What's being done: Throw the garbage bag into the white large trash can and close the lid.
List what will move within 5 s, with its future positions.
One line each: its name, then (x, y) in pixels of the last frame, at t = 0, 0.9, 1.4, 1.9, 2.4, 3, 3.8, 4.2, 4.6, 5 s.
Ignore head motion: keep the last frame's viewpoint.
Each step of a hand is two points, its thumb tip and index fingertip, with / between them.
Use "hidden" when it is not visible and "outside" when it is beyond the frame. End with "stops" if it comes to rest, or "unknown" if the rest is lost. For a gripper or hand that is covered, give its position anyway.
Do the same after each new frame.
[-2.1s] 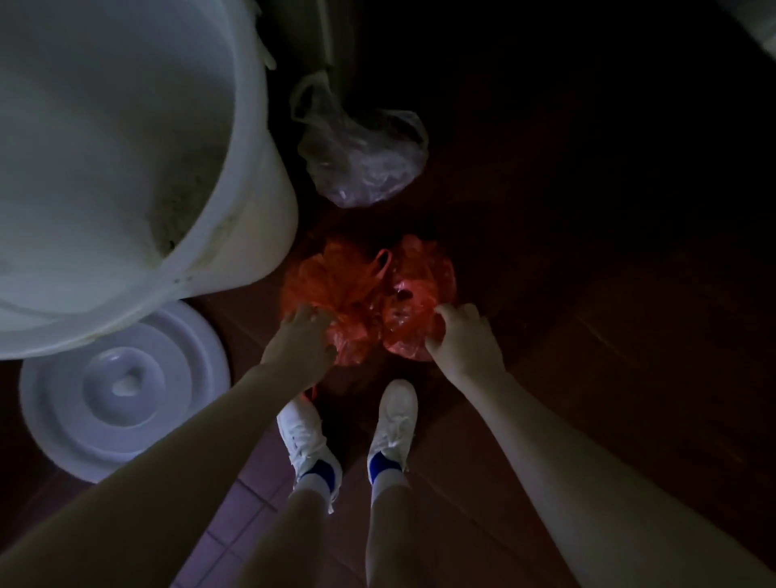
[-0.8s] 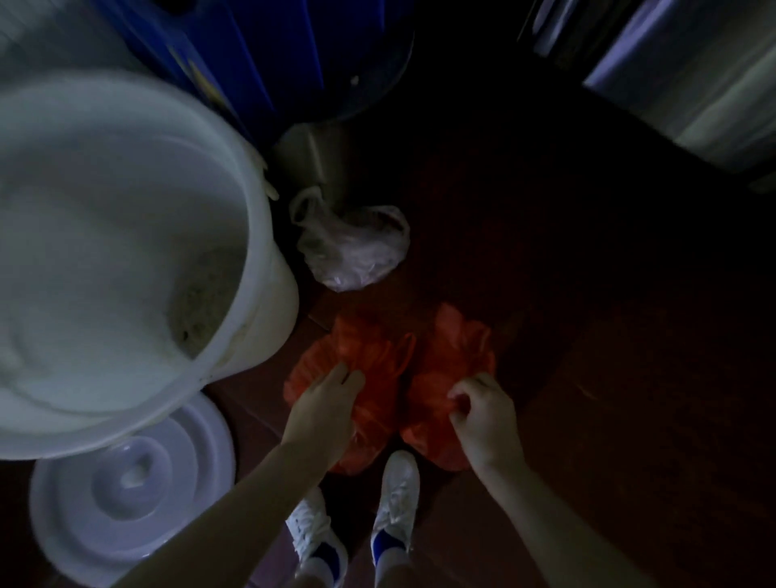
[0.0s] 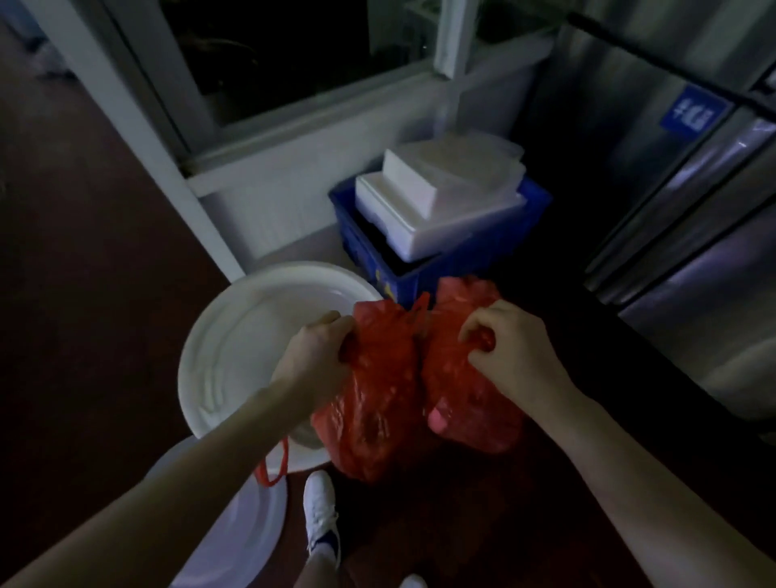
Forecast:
red plastic garbage bag: (373, 388) (276, 395) (281, 389) (281, 389) (281, 389) (281, 389) (281, 389) (281, 389) (281, 389) hidden
red plastic garbage bag: (470, 364) (338, 369) (328, 372) (328, 372) (328, 372) (328, 372) (328, 372) (328, 372) (328, 372) hidden
round white trash can lid: (212, 521) (212, 521) (212, 521) (212, 521) (212, 521) (212, 521) (194, 525) (86, 580) outside (151, 405)
left hand: (341, 357)/(353, 350) (253, 363)/(262, 357) (255, 359)/(262, 349) (203, 415)/(204, 404) outside/(78, 582) (139, 583)/(127, 571) (177, 576)/(162, 566) outside outside (109, 477)/(87, 462)
right hand: (482, 359)/(466, 345) (316, 344)/(308, 343) (310, 349)/(308, 345) (270, 378)/(265, 375) (135, 506)/(118, 499) (157, 529)/(146, 521) (183, 524)/(183, 523) (88, 571)/(79, 574) outside (145, 395)/(147, 395)

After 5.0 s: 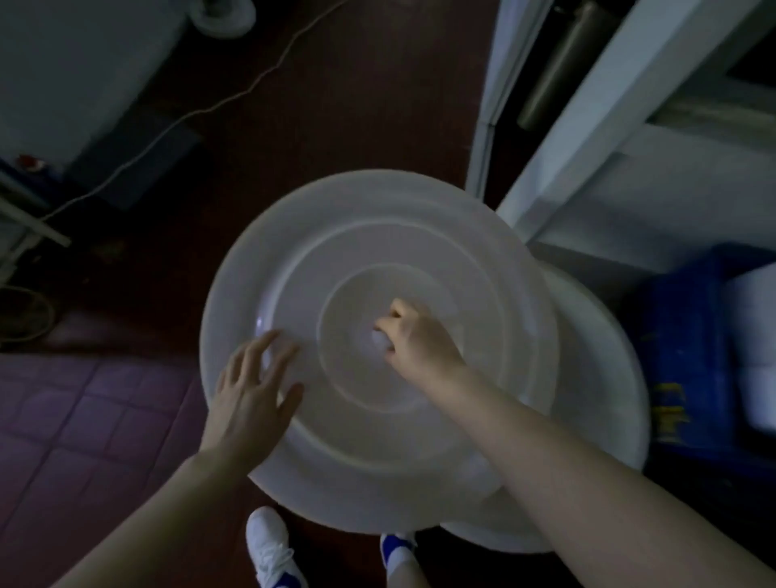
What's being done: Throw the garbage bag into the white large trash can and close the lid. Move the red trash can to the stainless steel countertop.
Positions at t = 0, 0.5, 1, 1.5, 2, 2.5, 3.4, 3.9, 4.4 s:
round white trash can lid: (381, 346) (512, 396) (502, 390) (500, 378) stops
left hand: (301, 385)/(294, 347) (432, 398)/(443, 362) (427, 393)/(436, 355) (352, 376)/(356, 351) outside outside unknown
right hand: (385, 333)/(382, 329) (521, 391)/(514, 375) (509, 385)/(502, 369) (437, 349)/(436, 327) (76, 377)/(78, 347) outside unknown

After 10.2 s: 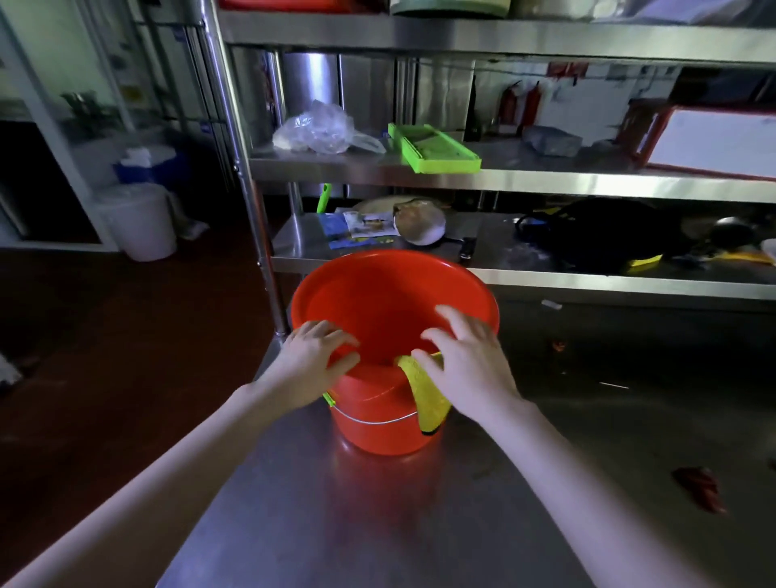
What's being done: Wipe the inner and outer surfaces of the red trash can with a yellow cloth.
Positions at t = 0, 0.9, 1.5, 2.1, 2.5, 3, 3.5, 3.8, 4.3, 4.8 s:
red bucket-style trash can: (393, 346) (398, 335) (385, 333) (379, 339) (378, 335) (371, 334) (364, 346) (368, 345) (361, 348) (353, 353)
yellow cloth with black trim: (427, 388) (432, 377) (419, 387) (452, 347) (416, 375) (413, 382) (451, 348) (402, 396) (440, 359) (436, 364)
left hand: (359, 355)/(356, 341) (363, 366)/(357, 355) (361, 385)/(358, 373) (317, 353)/(318, 346) (351, 365)/(343, 362) (361, 381)/(351, 373) (313, 362)/(309, 356) (330, 379)/(324, 373) (334, 375)/(329, 373) (300, 375)/(303, 358)
right hand: (417, 349)/(426, 332) (414, 350)/(425, 372) (392, 362)/(395, 380) (449, 324)/(449, 346) (398, 352)/(404, 368) (384, 356)/(384, 374) (444, 325)/(449, 349) (372, 364)/(378, 389) (429, 336)/(436, 360) (416, 345)/(424, 364)

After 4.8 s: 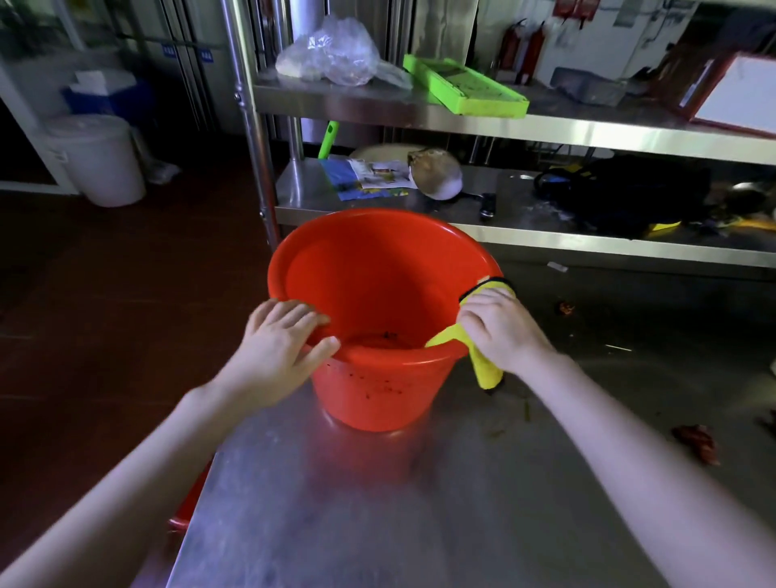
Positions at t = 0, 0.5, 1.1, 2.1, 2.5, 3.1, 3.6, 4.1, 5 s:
red bucket-style trash can: (383, 316) (389, 314) (387, 316) (386, 321) (390, 319) (375, 323) (372, 324) (374, 322) (367, 320)
yellow cloth with black trim: (481, 331) (444, 373) (457, 364) (477, 355) (459, 380) (472, 342) (478, 325) (448, 361) (466, 331)
left hand: (346, 343)/(337, 323) (380, 368)/(363, 356) (401, 374)/(379, 364) (376, 363)/(358, 356) (377, 378)/(360, 360) (350, 360)/(332, 350) (371, 371)/(353, 360) (310, 363)/(313, 334) (325, 372)/(323, 355)
right hand: (463, 310)/(465, 330) (408, 341)/(410, 364) (432, 341)/(431, 365) (457, 330)/(461, 348) (400, 358)/(405, 383) (456, 322)/(459, 350) (476, 311)/(475, 327) (404, 339)/(418, 365) (451, 315)/(471, 340)

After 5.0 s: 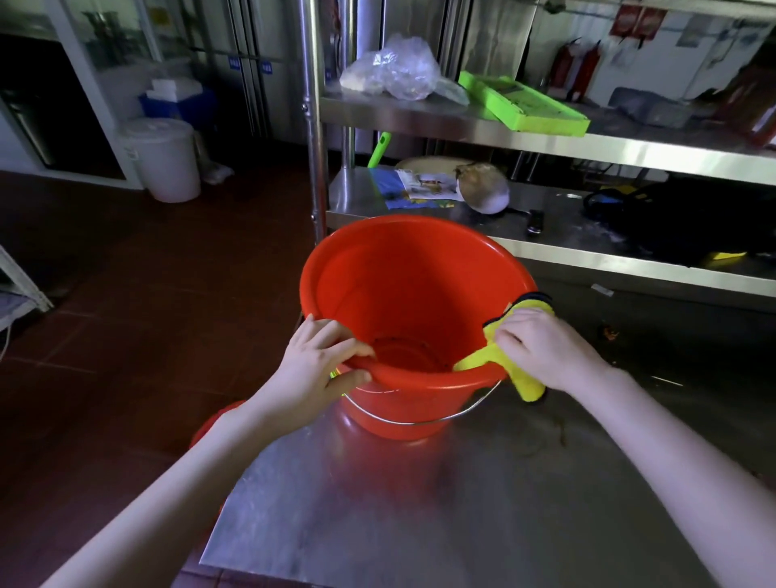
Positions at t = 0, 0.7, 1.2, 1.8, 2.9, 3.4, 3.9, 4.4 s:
red bucket-style trash can: (415, 325) (394, 323) (382, 355) (406, 341) (411, 315) (396, 311) (389, 312) (401, 317)
yellow cloth with black trim: (512, 346) (419, 408) (409, 436) (410, 412) (393, 371) (372, 394) (399, 354) (408, 361)
left hand: (371, 371)/(369, 354) (293, 338)/(274, 288) (279, 398)/(278, 347) (322, 390)/(309, 353) (330, 391)/(313, 363) (329, 390)/(311, 361) (328, 388)/(310, 358) (345, 394)/(329, 364)
right hand: (497, 328)/(516, 354) (315, 448)/(340, 407) (375, 510)/(377, 464) (375, 414)/(376, 393) (370, 360)/(378, 339) (345, 387)/(352, 362) (374, 343)/(382, 326) (383, 352)/(389, 332)

